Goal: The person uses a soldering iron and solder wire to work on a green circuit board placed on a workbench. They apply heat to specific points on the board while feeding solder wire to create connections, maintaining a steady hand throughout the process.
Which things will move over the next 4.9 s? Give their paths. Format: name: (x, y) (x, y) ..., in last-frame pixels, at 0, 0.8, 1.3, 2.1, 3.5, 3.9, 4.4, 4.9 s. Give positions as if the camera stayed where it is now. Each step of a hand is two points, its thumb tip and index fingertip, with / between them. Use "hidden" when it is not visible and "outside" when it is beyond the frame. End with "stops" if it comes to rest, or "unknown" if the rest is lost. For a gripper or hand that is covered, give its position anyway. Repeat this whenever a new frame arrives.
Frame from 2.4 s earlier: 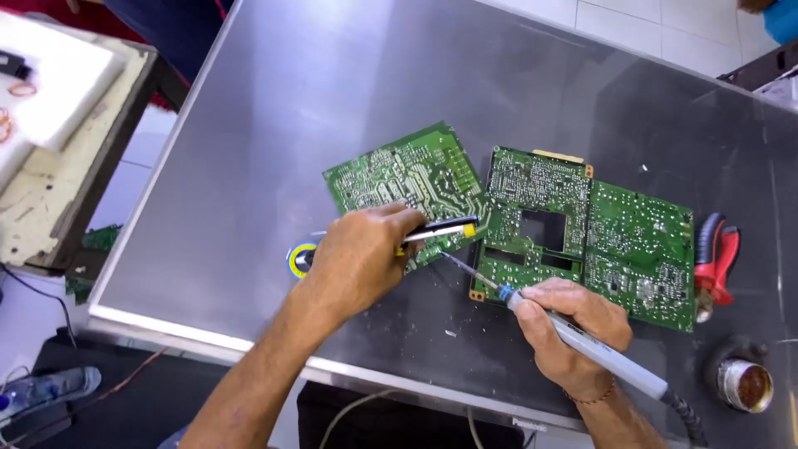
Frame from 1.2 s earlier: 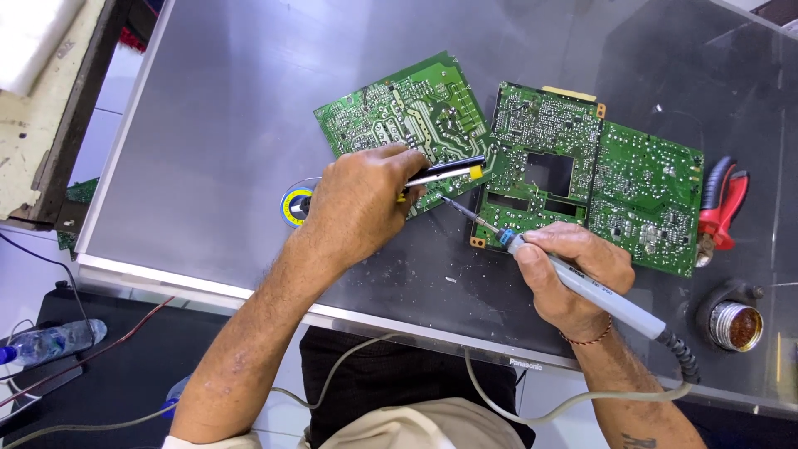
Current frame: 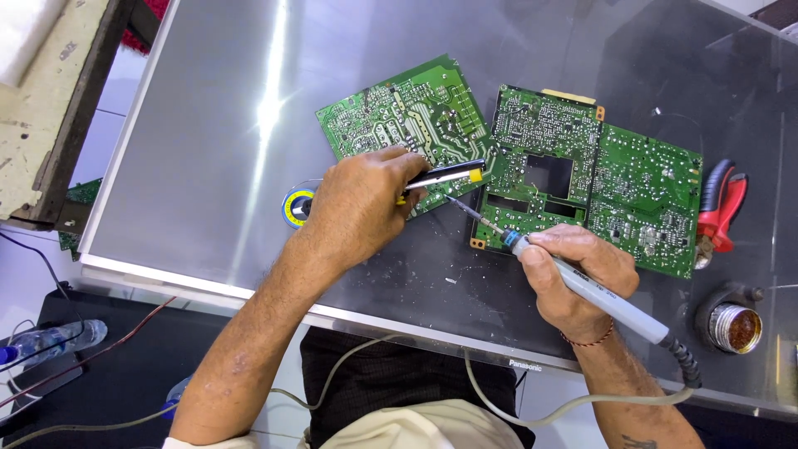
blue-grey soldering iron: (586, 288) (580, 288) (595, 285) (638, 259) (582, 247) (585, 248) (581, 250) (577, 250)
black and yellow desoldering pump: (444, 176) (369, 114) (350, 91) (341, 153) (423, 148) (424, 153) (433, 165) (434, 164)
small green circuit board: (403, 135) (413, 143) (411, 143) (417, 142) (423, 120) stops
blue and yellow solder wire spool: (303, 206) hidden hidden hidden (284, 209) stops
left hand: (415, 196)/(424, 173) (364, 148)/(362, 133) (351, 125)/(340, 110) (346, 183)/(323, 199) (399, 176)/(396, 179) (404, 175)/(396, 164) (403, 187)/(392, 182) (403, 186)/(392, 182)
right hand: (527, 242)/(534, 245) (520, 242)/(527, 243) (544, 246)/(548, 238) (578, 222)/(580, 215) (522, 214)/(531, 206) (528, 215)/(533, 206) (525, 215)/(531, 208) (518, 218)/(526, 208)

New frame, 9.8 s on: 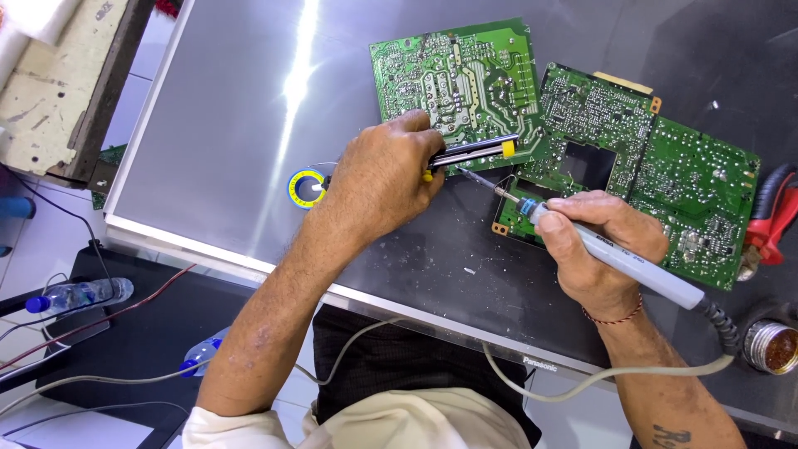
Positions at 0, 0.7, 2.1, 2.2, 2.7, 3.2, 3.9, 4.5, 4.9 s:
black and yellow desoldering pump: (471, 152) (471, 148) (418, 79) (418, 79) (413, 86) stops
left hand: (436, 171)/(431, 161) (436, 168)/(431, 160) (418, 119)/(400, 92) (413, 119)/(399, 90) (415, 121)/(394, 96) stops

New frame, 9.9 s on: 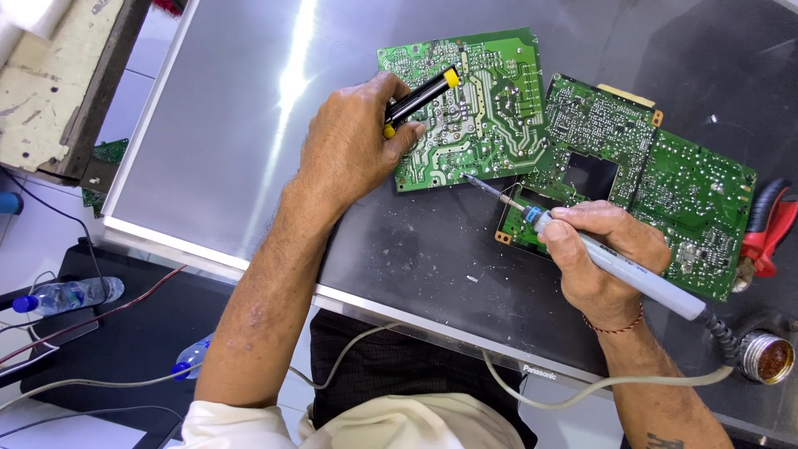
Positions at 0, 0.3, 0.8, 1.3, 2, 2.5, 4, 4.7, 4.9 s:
blue-grey soldering iron: (614, 263) (615, 262) (620, 265) (614, 264) (622, 266) (614, 265) (631, 267) (621, 267) (621, 266)
right hand: (553, 220)/(562, 219) (553, 218)/(563, 219) (558, 218)/(567, 217) (552, 221)/(561, 218) (560, 220)/(570, 219) (553, 221)/(562, 220) (575, 223)/(575, 218) (560, 220)/(569, 219) (560, 221)/(570, 218)

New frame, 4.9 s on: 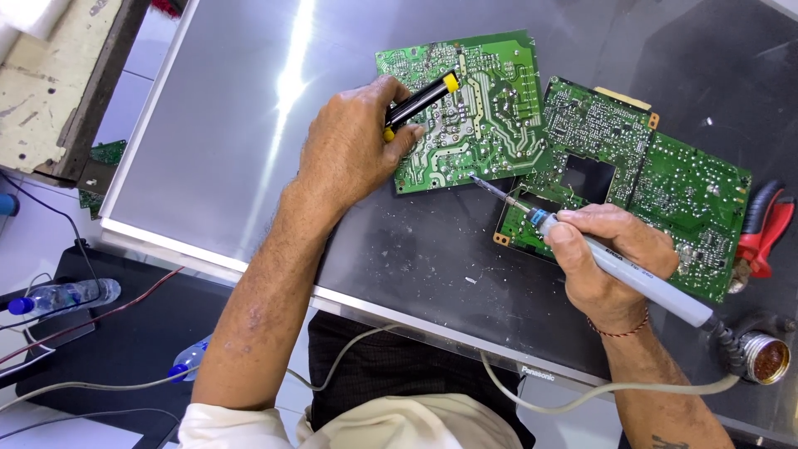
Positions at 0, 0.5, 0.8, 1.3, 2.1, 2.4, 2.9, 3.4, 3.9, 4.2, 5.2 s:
blue-grey soldering iron: (618, 268) (617, 267) (629, 270) (638, 275) (633, 273) (633, 273) (627, 271) (626, 271) stops
black and yellow desoldering pump: (421, 102) (421, 104) (419, 103) (420, 96) (444, 90) (441, 92) (477, 134) (487, 138) stops
left hand: (420, 131)/(404, 109) (419, 133)/(405, 107) (420, 131)/(403, 107) (422, 131)/(403, 108) (446, 128)/(428, 99) (457, 142)/(444, 141) (446, 156)/(439, 166) (454, 153)/(437, 161) (448, 155)/(432, 164) (451, 157)/(435, 165) (454, 159)/(437, 163)
right hand: (559, 223)/(568, 220) (558, 222)/(568, 221) (569, 224)/(578, 220) (577, 228)/(584, 222) (572, 228)/(581, 219) (574, 229)/(580, 221) (570, 226)/(577, 218) (570, 226)/(575, 220) (567, 227)/(575, 219) (563, 226)/(572, 219) (560, 227)/(570, 221)

